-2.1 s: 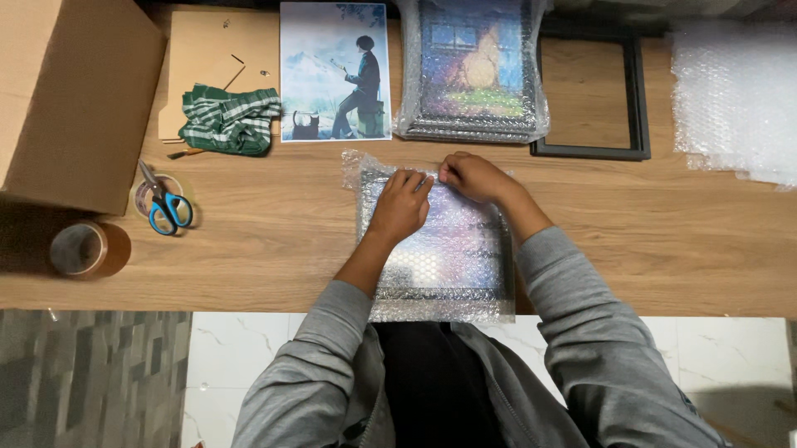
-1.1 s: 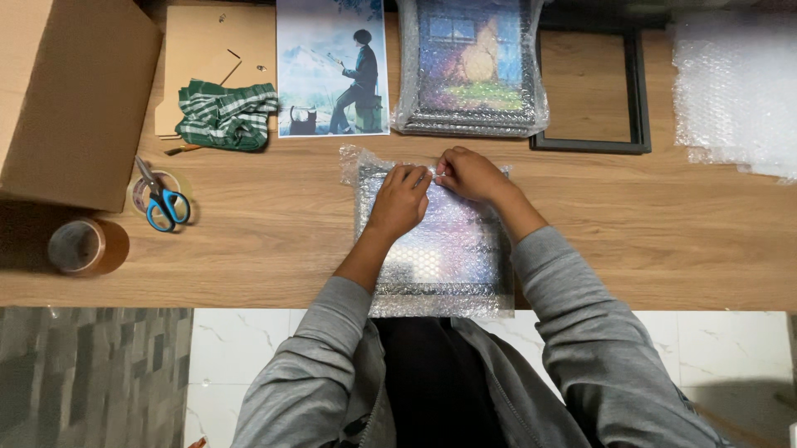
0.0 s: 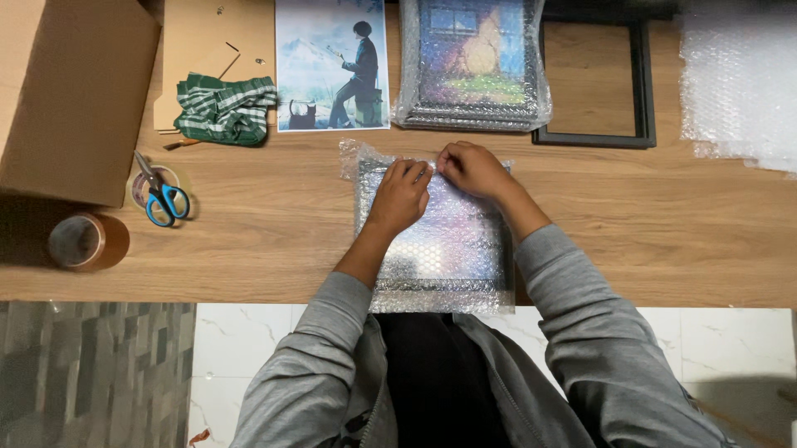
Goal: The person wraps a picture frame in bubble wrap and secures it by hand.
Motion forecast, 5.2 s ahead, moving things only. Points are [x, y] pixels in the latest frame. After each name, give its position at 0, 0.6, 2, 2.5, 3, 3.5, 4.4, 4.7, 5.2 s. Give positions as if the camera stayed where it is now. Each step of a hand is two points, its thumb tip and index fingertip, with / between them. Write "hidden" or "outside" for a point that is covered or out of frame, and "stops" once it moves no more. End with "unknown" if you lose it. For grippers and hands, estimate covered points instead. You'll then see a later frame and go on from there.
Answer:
bubble-wrapped picture frame with purple-blue print: [435, 233] [434, 233] [435, 234] [439, 237] [438, 239] [430, 240] [418, 248] [418, 250] [419, 256]
left hand: [424, 187]/[432, 171] [425, 188]/[432, 171] [424, 188]/[435, 169] [418, 185]/[426, 165] [412, 188]/[415, 164] [396, 193]/[393, 170] [393, 288]/[375, 277] [399, 310]/[385, 304] [414, 271]/[406, 267]
right hand: [442, 171]/[441, 166] [441, 169]/[442, 165] [452, 180]/[452, 164] [481, 190]/[484, 169] [478, 198]/[484, 171] [433, 251]/[438, 233] [421, 260]/[425, 231] [428, 258]/[435, 223] [433, 251]/[427, 217]

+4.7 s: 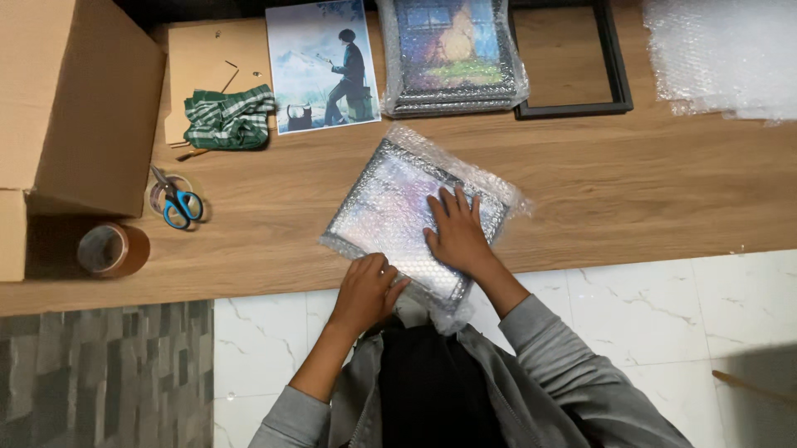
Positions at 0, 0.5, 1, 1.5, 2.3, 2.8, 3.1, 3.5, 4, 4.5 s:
left hand: [405, 282]/[391, 278] [415, 244]/[408, 242] [402, 178]/[402, 169] [404, 174]/[402, 167] [405, 169]/[399, 167] [405, 167]/[400, 166] [406, 168]/[400, 166] [405, 170]/[400, 168] [406, 170]/[400, 171] [406, 169]/[407, 158]
right hand: [428, 231]/[431, 198] [432, 224]/[423, 193] [440, 177]/[441, 169] [446, 164]/[450, 160] [446, 165]/[437, 157] [441, 162]/[433, 158] [442, 165]/[434, 159] [445, 169]/[431, 162] [448, 173]/[433, 167] [451, 174]/[440, 168]

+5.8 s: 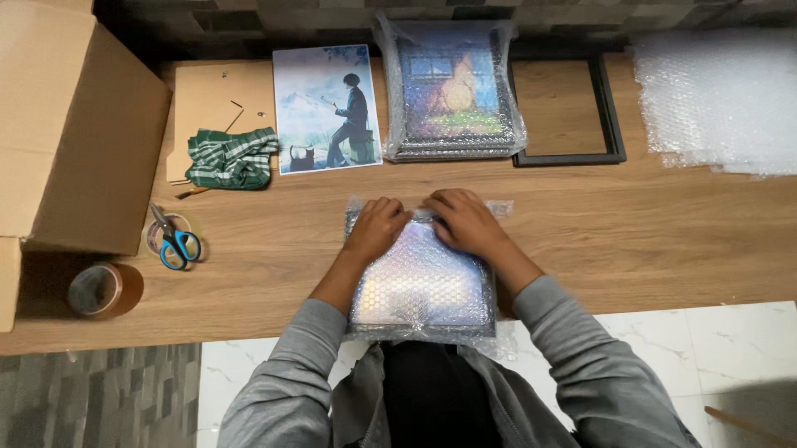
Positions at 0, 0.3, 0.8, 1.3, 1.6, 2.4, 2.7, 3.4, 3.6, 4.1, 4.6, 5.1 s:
bubble-wrapped picture frame with purple-blue print: [421, 271] [420, 273] [416, 274] [416, 274] [415, 273] [418, 273] [419, 273] [415, 273] [417, 273] [414, 253] stops
left hand: [406, 222]/[409, 219] [403, 226]/[409, 219] [373, 224]/[371, 206] [349, 232]/[355, 220] [350, 229]/[354, 220] [420, 248]/[413, 216] [423, 252]/[413, 217] [420, 256]/[407, 221] [413, 257]/[398, 222] [275, 306]/[277, 303] [120, 382]/[122, 376] [76, 355]/[88, 352]
right hand: [438, 228]/[430, 206] [430, 230]/[423, 221] [430, 230]/[419, 222] [430, 229]/[419, 221] [430, 228]/[419, 221] [429, 237]/[424, 223] [428, 241]/[424, 221] [423, 242]/[421, 215] [418, 244]/[417, 216] [300, 311]/[287, 291] [161, 348]/[141, 337] [142, 363]/[125, 346]

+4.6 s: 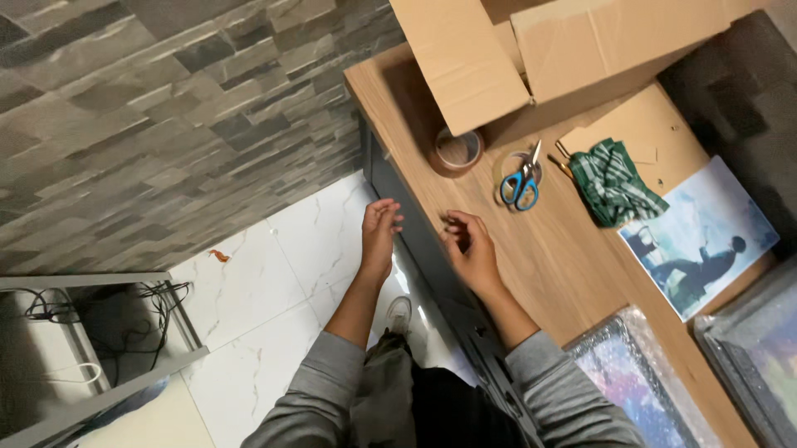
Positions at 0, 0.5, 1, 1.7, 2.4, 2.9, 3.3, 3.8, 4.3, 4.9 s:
bubble-wrapped picture frame with purple-blue print: [619, 398] [619, 398] [619, 398] [619, 398] [611, 419] [614, 423] [614, 423] [607, 419] [613, 425] [605, 419]
small piece of clear tape: hidden [391, 152] [444, 193] [664, 383] hidden hidden hidden hidden hidden hidden
left hand: [392, 208]/[391, 203] [386, 155]/[384, 158] [437, 186]/[440, 185] [659, 376]/[660, 371] [669, 397]/[671, 389] [667, 388]/[670, 387] [670, 389]/[679, 386] [661, 387]/[670, 390] [656, 398]/[666, 396] [661, 398]/[666, 396]
right hand: [447, 233]/[450, 213] [426, 223]/[433, 202] [464, 233]/[471, 216] [676, 391]/[678, 389] [703, 411]/[729, 386] [707, 418]/[729, 384] [703, 429]/[728, 398] [689, 424]/[707, 407] [698, 429]/[706, 419] [678, 407]/[678, 405]

